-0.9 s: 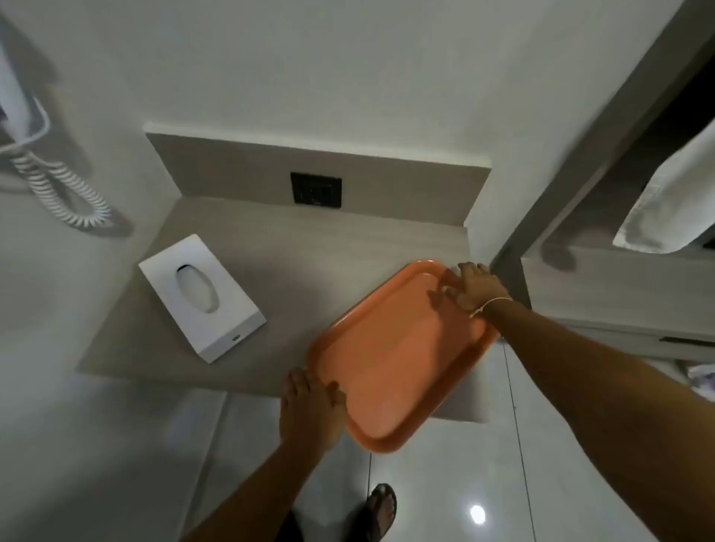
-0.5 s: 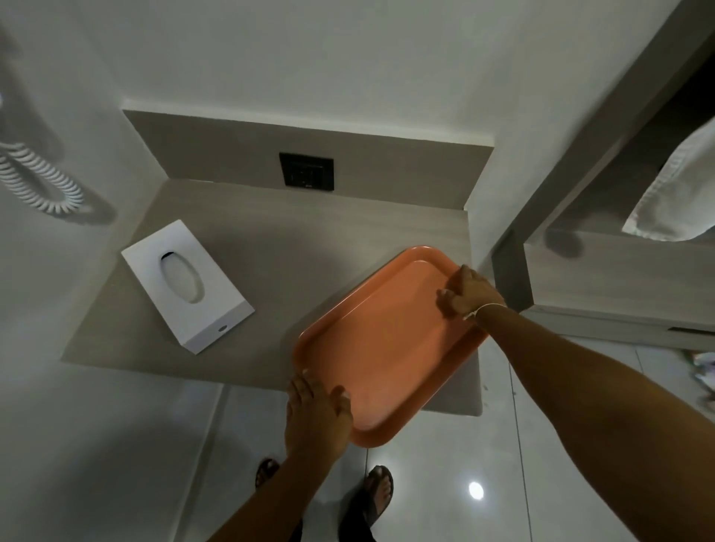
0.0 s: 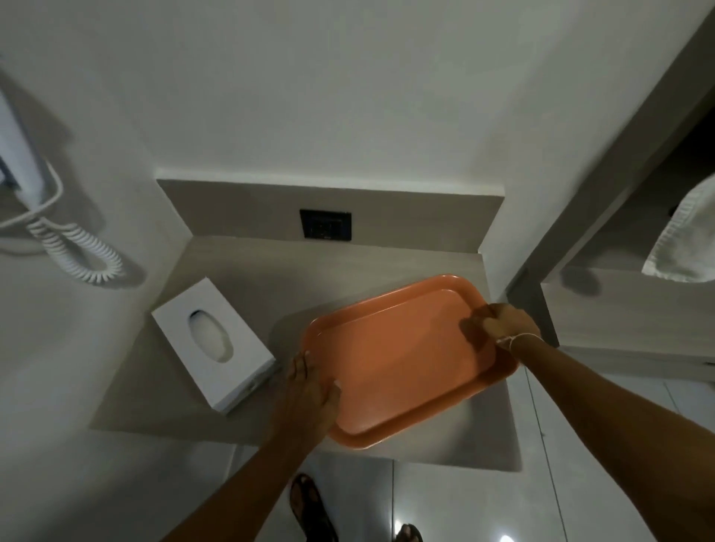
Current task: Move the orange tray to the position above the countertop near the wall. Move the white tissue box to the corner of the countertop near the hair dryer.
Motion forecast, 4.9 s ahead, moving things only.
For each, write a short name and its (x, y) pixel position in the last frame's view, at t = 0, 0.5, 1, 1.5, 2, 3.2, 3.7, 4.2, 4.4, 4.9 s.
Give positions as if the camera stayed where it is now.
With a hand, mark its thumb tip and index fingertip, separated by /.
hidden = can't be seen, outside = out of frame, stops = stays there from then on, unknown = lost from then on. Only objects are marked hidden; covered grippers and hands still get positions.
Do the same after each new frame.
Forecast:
orange plastic tray: (406, 360) (350, 299) (342, 295) (340, 289) (347, 281) stops
white tissue box: (213, 343) (213, 343) (213, 343) (213, 343) (213, 343) (209, 338) (197, 298) (195, 268) (194, 271) (182, 269)
left hand: (338, 378)/(308, 351) (279, 280)/(273, 254) (280, 280)/(272, 257) (329, 348)/(309, 317) (334, 339)/(313, 306) (206, 363)/(176, 347) (181, 319)/(165, 292) (171, 275)/(167, 255) (170, 282)/(168, 262) (172, 366)/(160, 356)
right hand: (467, 321)/(475, 323) (427, 291)/(427, 300) (411, 291)/(411, 296) (364, 356)/(380, 322) (377, 340)/(392, 309) (231, 342)/(227, 312) (214, 309)/(218, 279) (196, 294)/(211, 262) (194, 296)/(207, 265) (212, 341)/(194, 312)

